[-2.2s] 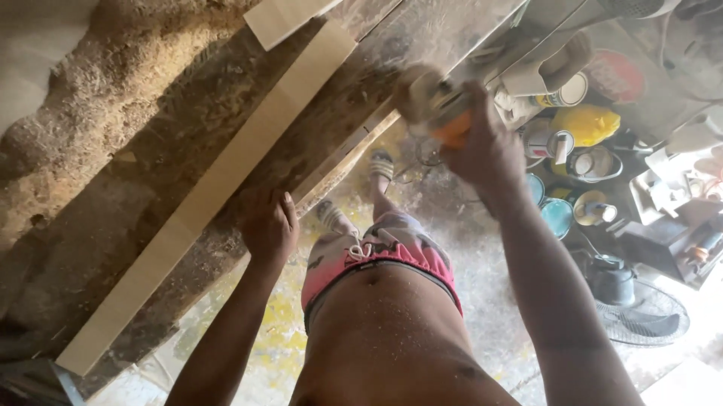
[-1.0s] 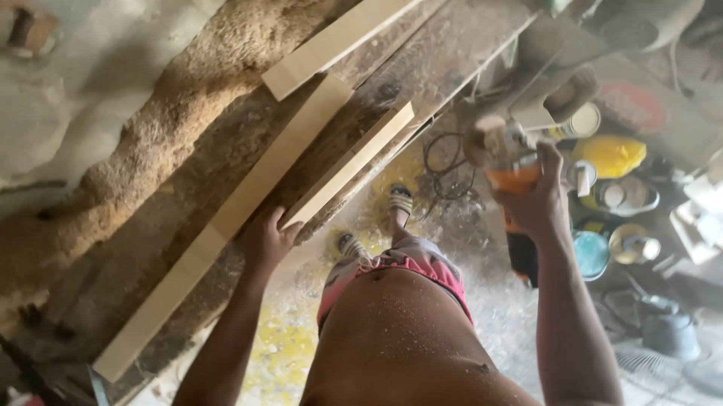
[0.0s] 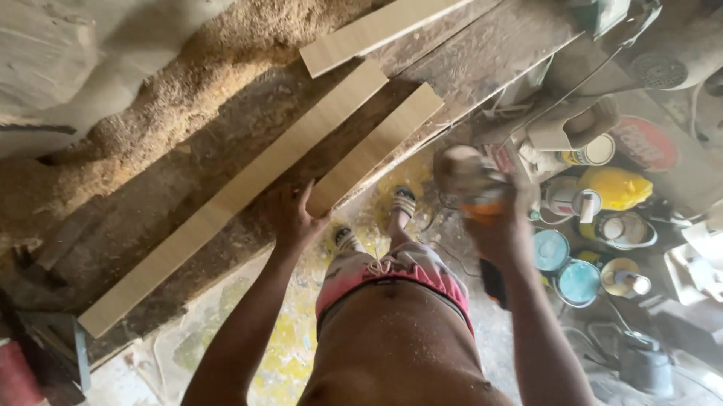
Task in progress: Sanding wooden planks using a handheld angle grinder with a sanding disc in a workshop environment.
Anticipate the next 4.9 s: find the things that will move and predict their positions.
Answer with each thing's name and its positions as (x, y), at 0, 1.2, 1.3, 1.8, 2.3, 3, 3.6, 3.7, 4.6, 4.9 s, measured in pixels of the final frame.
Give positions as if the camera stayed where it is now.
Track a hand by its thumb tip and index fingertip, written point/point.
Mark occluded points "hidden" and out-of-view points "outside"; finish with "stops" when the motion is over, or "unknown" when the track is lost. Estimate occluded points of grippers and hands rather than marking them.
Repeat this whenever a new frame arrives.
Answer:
orange and black angle grinder: (483, 212) (392, 185) (423, 159) (423, 152) (429, 132) (543, 249) (565, 257) (544, 237) (474, 129) (384, 196)
short pale wooden plank: (374, 150) (374, 147) (371, 153) (368, 153) (363, 154) (367, 158) (416, 139) (404, 142) (380, 157) (386, 153)
left hand: (330, 214)/(313, 180) (320, 222)/(304, 208) (320, 223)/(304, 208) (320, 223)/(303, 208) (318, 219)/(298, 205) (341, 132)/(387, 139) (352, 146)/(357, 109) (354, 183)/(344, 150) (310, 186)/(312, 175) (298, 189)/(297, 176)
right hand: (454, 224)/(499, 182) (395, 200)/(394, 153) (417, 168)/(426, 130) (418, 171)/(428, 120) (431, 147)/(438, 100) (517, 251)/(581, 220) (544, 259)/(610, 234) (518, 239)/(582, 207) (457, 152)/(488, 98) (393, 208)/(391, 176)

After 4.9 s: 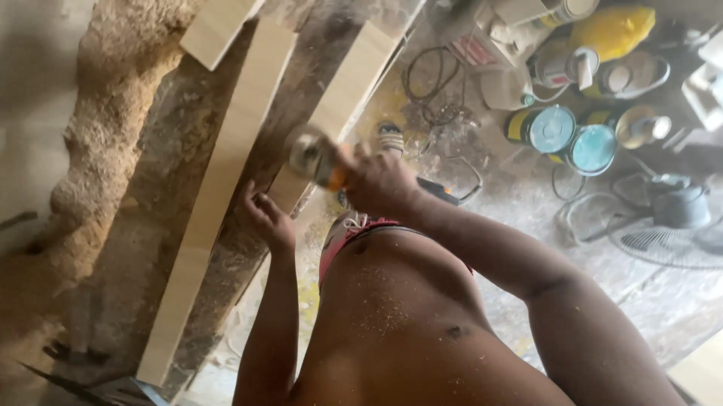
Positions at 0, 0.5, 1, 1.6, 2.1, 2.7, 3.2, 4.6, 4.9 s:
orange and black angle grinder: (341, 175) (467, 39) (495, 156) (347, 240) (375, 182) (478, 8) (568, 57) (420, 206) (415, 222)
short pale wooden plank: (332, 116) (339, 117) (345, 80) (325, 124) (334, 102) (339, 83) (342, 14) (224, 56) hidden
long pale wooden plank: (216, 196) (216, 196) (216, 196) (216, 196) (216, 196) (216, 196) (216, 196) (255, 204) (281, 192)
left hand: (259, 195)/(251, 183) (294, 190)/(273, 176) (313, 177)/(297, 154) (278, 181)/(305, 130) (261, 166)/(304, 130) (273, 177)/(304, 130) (327, 101)/(292, 64) (241, 270)/(230, 246) (264, 232)/(260, 232)
right hand: (357, 183)/(340, 151) (468, 65)/(484, 11) (482, 169)/(521, 123) (354, 245)/(330, 223) (378, 186)/(366, 157) (465, 16)/outside (543, 72)/(606, 8) (410, 215)/(432, 170) (401, 229)/(431, 188)

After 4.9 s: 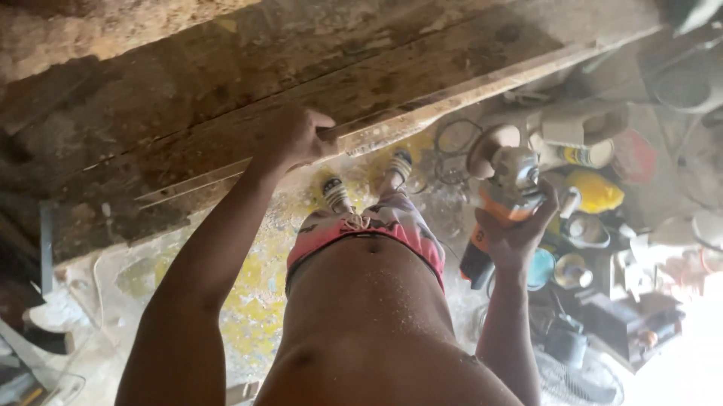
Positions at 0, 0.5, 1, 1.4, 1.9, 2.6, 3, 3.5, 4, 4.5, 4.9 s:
orange and black angle grinder: (505, 209) (509, 213) (519, 226) (479, 202) (487, 216) (373, 165) (527, 116) (362, 164) (490, 120) (513, 114) (626, 71)
long pale wooden plank: (367, 124) (359, 105) (355, 105) (359, 105) (362, 112) (371, 114) (371, 118) (371, 117) (368, 118) (371, 116) (377, 110)
left hand: (338, 144)/(330, 143) (319, 122)/(327, 81) (313, 140)/(308, 118) (306, 140)/(301, 125) (302, 150)/(293, 122) (309, 140)/(296, 130) (312, 141)/(296, 130) (303, 141)/(293, 143) (315, 143)/(289, 145) (308, 143)/(285, 152) (307, 140)/(284, 135)
right hand: (483, 210)/(546, 185) (487, 213)/(554, 190) (495, 223)/(562, 201) (455, 209)/(513, 168) (459, 222)/(517, 183) (367, 188)/(380, 130) (515, 133)/(548, 82) (357, 187)/(366, 136) (472, 131)/(520, 81) (497, 133)/(539, 80) (614, 93)/(667, 36)

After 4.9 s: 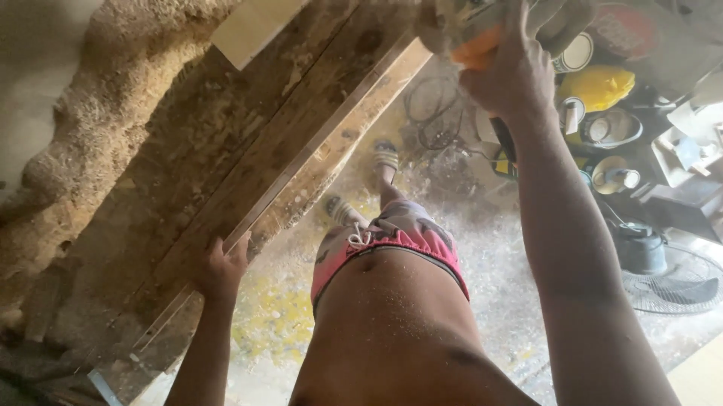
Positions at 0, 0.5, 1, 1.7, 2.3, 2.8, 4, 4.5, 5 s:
orange and black angle grinder: (479, 50) (355, 171) (438, 80) (392, 137) (358, 149) (461, 52) (578, 9) (627, 143) (628, 150)
long pale wooden plank: (305, 156) (294, 163) (298, 156) (297, 157) (296, 159) (302, 154) (293, 162) (315, 134) (71, 113)
left hand: (244, 231)/(223, 238) (261, 154)/(263, 166) (261, 157)/(257, 150) (259, 155)/(257, 150) (258, 154)/(256, 149) (258, 165)/(250, 154) (247, 143)/(232, 135) (305, 130)/(313, 117) (205, 173)/(200, 164)
right hand: (479, 77)/outside (360, 194)/(351, 135) (429, 106)/(439, 37) (396, 159)/(390, 94) (370, 170)/(355, 112) (462, 70)/(470, 4) (554, 29)/outside (605, 147)/(682, 97) (601, 150)/(685, 109)

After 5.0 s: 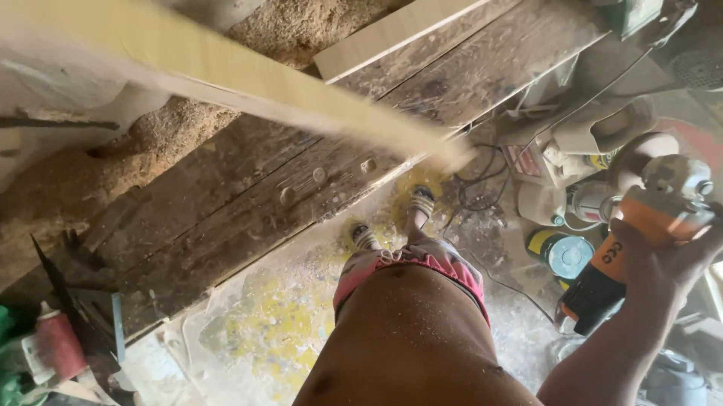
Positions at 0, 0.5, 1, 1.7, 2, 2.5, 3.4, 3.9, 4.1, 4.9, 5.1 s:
orange and black angle grinder: (642, 228) (474, 231) (313, 240) (405, 170) (442, 140) (433, 156) (506, 81) (422, 146) (466, 117) (506, 71) (482, 89)
long pale wooden plank: (215, 73) (334, 170) (330, 182) (337, 172) (346, 164) (357, 150) (368, 141) (366, 142) (360, 152) stops
left hand: (280, 143)/(279, 136) (307, 210)/(292, 203) (259, 207)/(259, 207) (256, 207)/(258, 202) (254, 209)/(256, 201) (324, 140)/(318, 136) (332, 139)/(328, 132) (328, 136)/(328, 130) (327, 144)/(325, 136) stops
right hand: (617, 222)/(700, 202) (478, 214)/(479, 206) (316, 258)/(307, 210) (403, 189)/(406, 137) (445, 154)/(446, 105) (433, 174)/(452, 116) (505, 99)/(519, 40) (427, 171)/(421, 120) (465, 139)/(472, 82) (520, 76)/(521, 29) (489, 103)/(489, 46)

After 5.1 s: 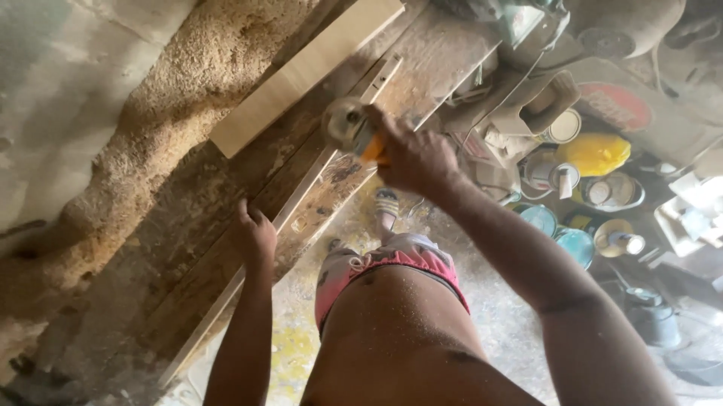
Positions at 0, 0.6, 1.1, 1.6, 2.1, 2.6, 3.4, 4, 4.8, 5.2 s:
orange and black angle grinder: (375, 147) (514, 146) (531, 221) (471, 218) (417, 309) (313, 377) (165, 398) (203, 353) (262, 292) (210, 331)
long pale wooden plank: (282, 214) (288, 221) (281, 217) (286, 212) (250, 246) (222, 286) (191, 315) (198, 302) (224, 288) (234, 276)
left hand: (251, 208)/(245, 198) (262, 262)/(240, 248) (266, 272)/(248, 267) (254, 295)/(231, 271) (239, 292)/(203, 271) (179, 309)/(155, 291) (108, 387)/(111, 365) (116, 384)/(131, 353) (175, 359)/(152, 352) (175, 358)/(144, 350)
right hand: (387, 157)/(369, 106) (496, 160)/(541, 97) (514, 225)/(562, 183) (463, 226)/(493, 187) (406, 310)/(441, 285) (304, 383)/(320, 346) (181, 397)/(139, 382) (210, 364)/(195, 339) (263, 304)/(258, 275) (220, 349)/(202, 315)

